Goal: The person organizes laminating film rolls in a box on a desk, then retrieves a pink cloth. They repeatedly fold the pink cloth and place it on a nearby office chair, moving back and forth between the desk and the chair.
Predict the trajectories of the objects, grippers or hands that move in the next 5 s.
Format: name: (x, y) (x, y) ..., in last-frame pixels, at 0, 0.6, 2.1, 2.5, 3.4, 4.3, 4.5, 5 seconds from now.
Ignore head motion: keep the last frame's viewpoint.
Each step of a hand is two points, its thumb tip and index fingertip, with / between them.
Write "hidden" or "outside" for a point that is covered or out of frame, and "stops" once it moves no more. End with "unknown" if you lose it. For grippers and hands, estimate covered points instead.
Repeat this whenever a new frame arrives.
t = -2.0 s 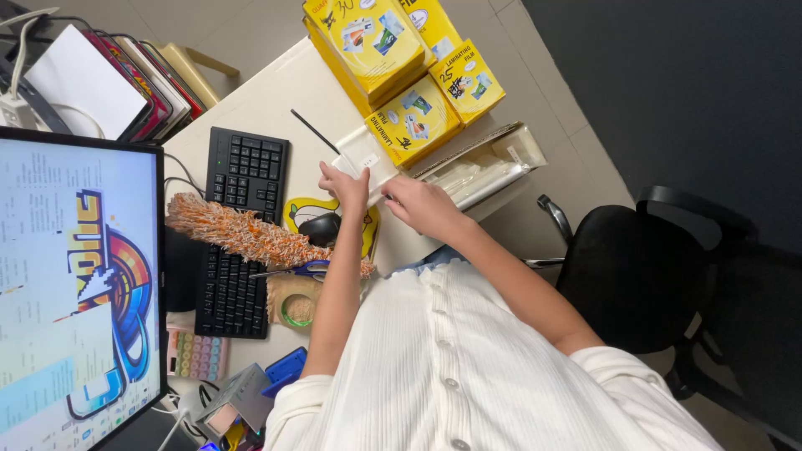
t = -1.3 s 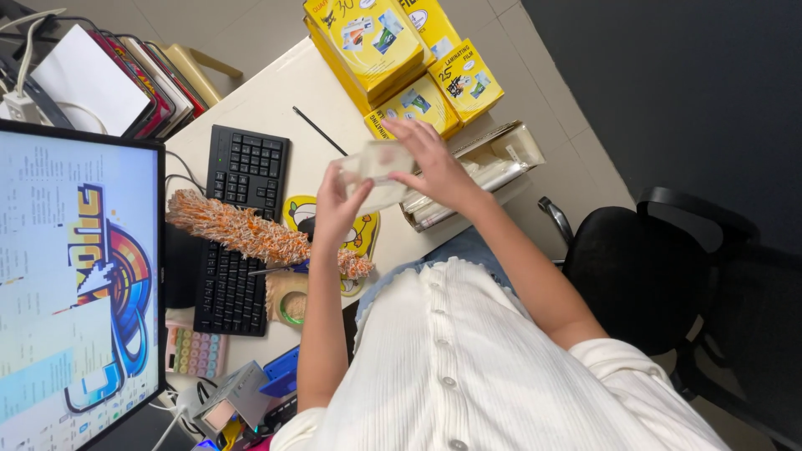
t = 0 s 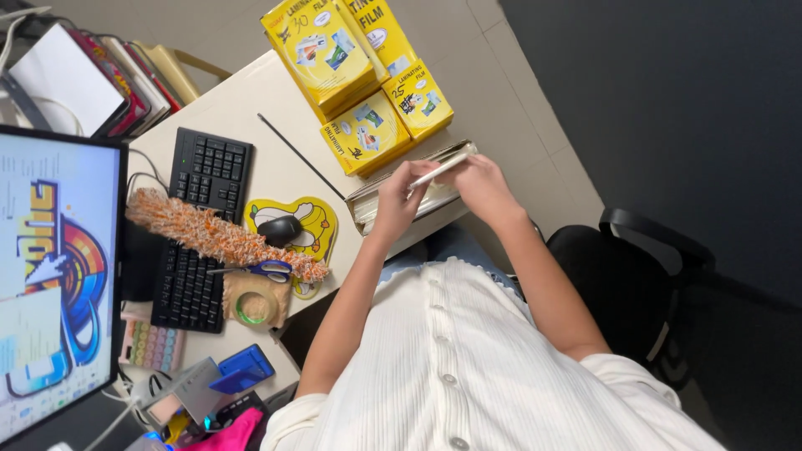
flat pack of clear film pouches: (439, 169) (445, 162) (427, 168) (427, 170) (449, 164) hidden hidden (457, 164)
left hand: (426, 181)/(428, 171) (430, 175)/(429, 166) (431, 184)/(422, 165) (431, 182)/(423, 161) (431, 187)/(434, 166) (456, 181)/(454, 168) (456, 180)/(456, 167) (452, 181)/(446, 157)
right hand: (449, 181)/(435, 177) (466, 180)/(458, 176) (443, 173)/(428, 172) (445, 168)/(437, 164) (474, 174)/(460, 161) (466, 171)/(459, 164) (475, 176)/(455, 156) (479, 176)/(468, 157)

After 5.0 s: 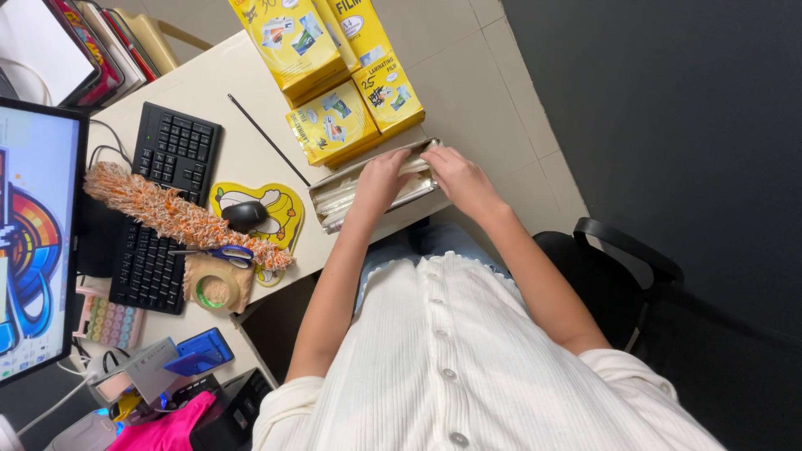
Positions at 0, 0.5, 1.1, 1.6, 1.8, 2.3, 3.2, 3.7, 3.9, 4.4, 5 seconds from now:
flat pack of clear film pouches: (415, 160) hidden hidden (397, 166) (397, 166) hidden hidden hidden hidden hidden hidden
left hand: (412, 178)/(408, 153) (398, 185)/(391, 166) (384, 188)/(380, 166) (395, 197)/(387, 172) (385, 203)/(380, 187) (395, 208)/(394, 192) (404, 204)/(389, 185) (400, 201)/(387, 184) (398, 196)/(386, 180) (410, 178)/(409, 164) (405, 179)/(414, 160)
right hand: (436, 175)/(425, 155) (412, 172)/(401, 165) (419, 171)/(402, 161) (433, 177)/(418, 165) (429, 177)/(410, 167) (408, 170)/(401, 164) (429, 174)/(400, 170) (406, 170)/(394, 166) (419, 174)/(402, 164) (437, 182)/(439, 155) (475, 179)/(466, 159)

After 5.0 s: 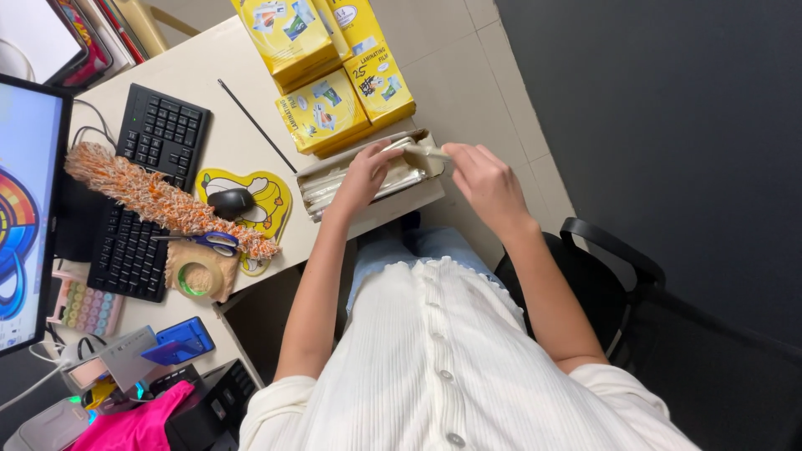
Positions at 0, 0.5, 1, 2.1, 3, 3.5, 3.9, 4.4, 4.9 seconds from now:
small cream film pack: (425, 152) (398, 162) (389, 165) (426, 152) (420, 151) (423, 154) (425, 157) (427, 160) (427, 153)
thick bundle of clear film packs: hidden hidden hidden hidden (391, 156) (384, 156) (380, 156) (396, 127) (341, 171)
left hand: (391, 168)/(401, 150) (392, 175)/(391, 154) (393, 178)/(388, 156) (405, 172)/(400, 157) (361, 189)/(344, 163) (399, 191)/(372, 158) (386, 186)/(367, 155) (370, 159)/(360, 135) (320, 171)/(324, 153)
right hand: (458, 165)/(449, 144) (424, 171)/(409, 158) (417, 168)/(405, 157) (426, 166)/(430, 146) (433, 155)/(423, 130) (401, 172)/(386, 146) (396, 161)/(384, 147) (421, 135)/(428, 118) (423, 167)/(435, 144)

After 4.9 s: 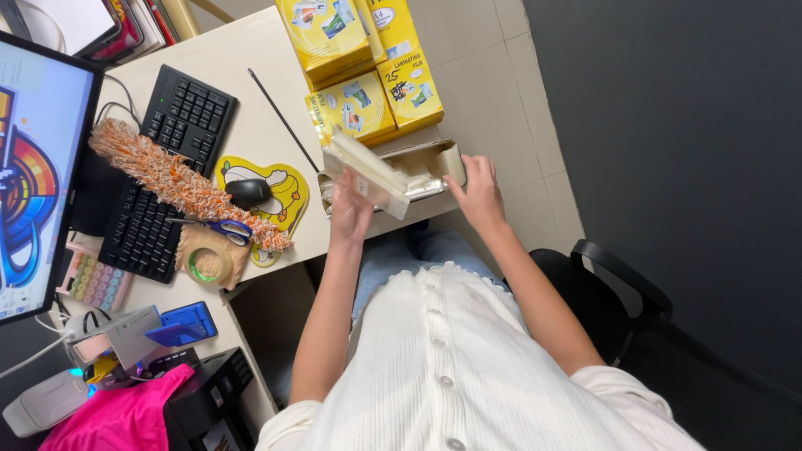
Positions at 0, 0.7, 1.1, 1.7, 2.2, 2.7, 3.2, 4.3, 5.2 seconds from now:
small cream film pack: (454, 164) (433, 160) (416, 159) (415, 158) (411, 155) hidden hidden hidden hidden
thick bundle of clear film packs: (366, 174) (365, 179) (360, 178) (363, 180) (368, 182) (403, 154) (462, 147) (455, 151) (440, 169)
left hand: (345, 172)/(350, 154) (343, 175)/(351, 158) (338, 176)/(344, 161) (341, 178)/(347, 162) (347, 180)/(350, 160) (385, 151)/(384, 132) (454, 149)/(453, 120) (435, 158)/(434, 159) (415, 172)/(417, 158)
right hand: (447, 178)/(462, 156) (444, 169)/(449, 161) (442, 169)/(438, 153) (445, 159)/(438, 152) (440, 155)/(432, 144) (450, 156)/(451, 153) (465, 163)/(484, 141) (452, 171)/(468, 162) (455, 171)/(441, 155)

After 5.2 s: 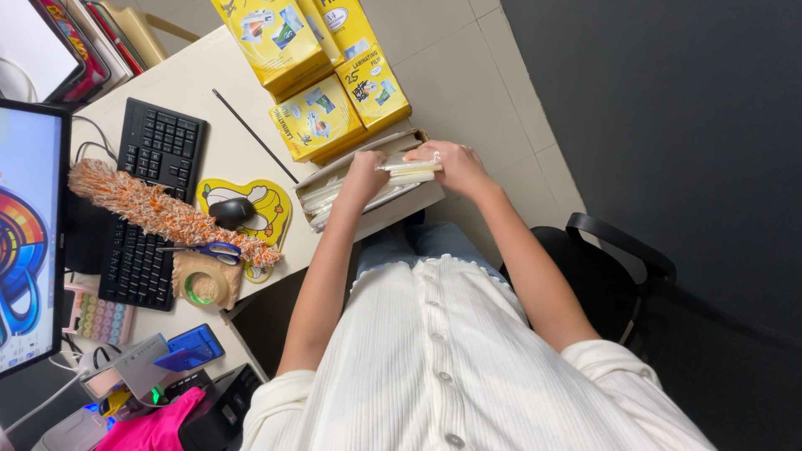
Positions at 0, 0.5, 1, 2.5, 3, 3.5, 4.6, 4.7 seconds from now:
thick bundle of clear film packs: (411, 169) (404, 164) (394, 165) (390, 162) (387, 165) (386, 169) (375, 176) (375, 176)
left hand: (389, 175)/(389, 160) (390, 179)/(390, 156) (386, 183)/(384, 158) (393, 185)/(386, 161) (392, 179)/(381, 155) (380, 182)/(376, 163) (295, 204)/(280, 194) (301, 206)/(290, 201)
right hand: (425, 169)/(408, 156) (415, 165)/(410, 150) (413, 161)/(399, 149) (402, 167)/(381, 145) (421, 177)/(393, 150) (410, 166)/(403, 156) (429, 160)/(428, 141) (427, 159)/(423, 142)

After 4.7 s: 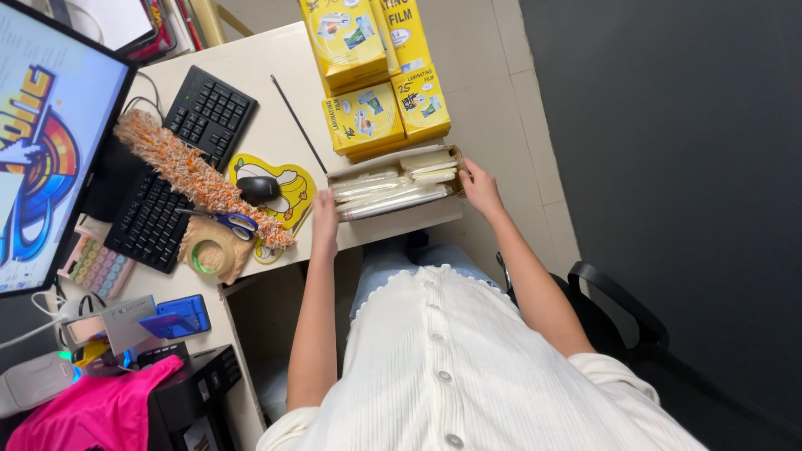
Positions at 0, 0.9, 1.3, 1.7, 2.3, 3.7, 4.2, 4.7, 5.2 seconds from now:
long clear plastic film pack: (377, 192) (377, 192) (377, 192) (377, 192) (377, 164) (383, 153) (397, 154) (412, 134) (394, 147)
left hand: (330, 190)/(319, 186) (391, 196)/(385, 170) (386, 182)/(385, 173) (386, 190)/(385, 182) (389, 193)/(382, 186) (391, 181)/(383, 185) (398, 180)/(391, 184) (372, 180)/(379, 167) (368, 175)/(368, 172)
right hand: (458, 171)/(457, 157) (433, 165)/(424, 155) (426, 168)/(417, 149) (444, 164)/(435, 156) (425, 163)/(404, 157) (426, 160)/(419, 149) (448, 164)/(437, 154) (467, 142)/(467, 127) (437, 166)/(427, 151)

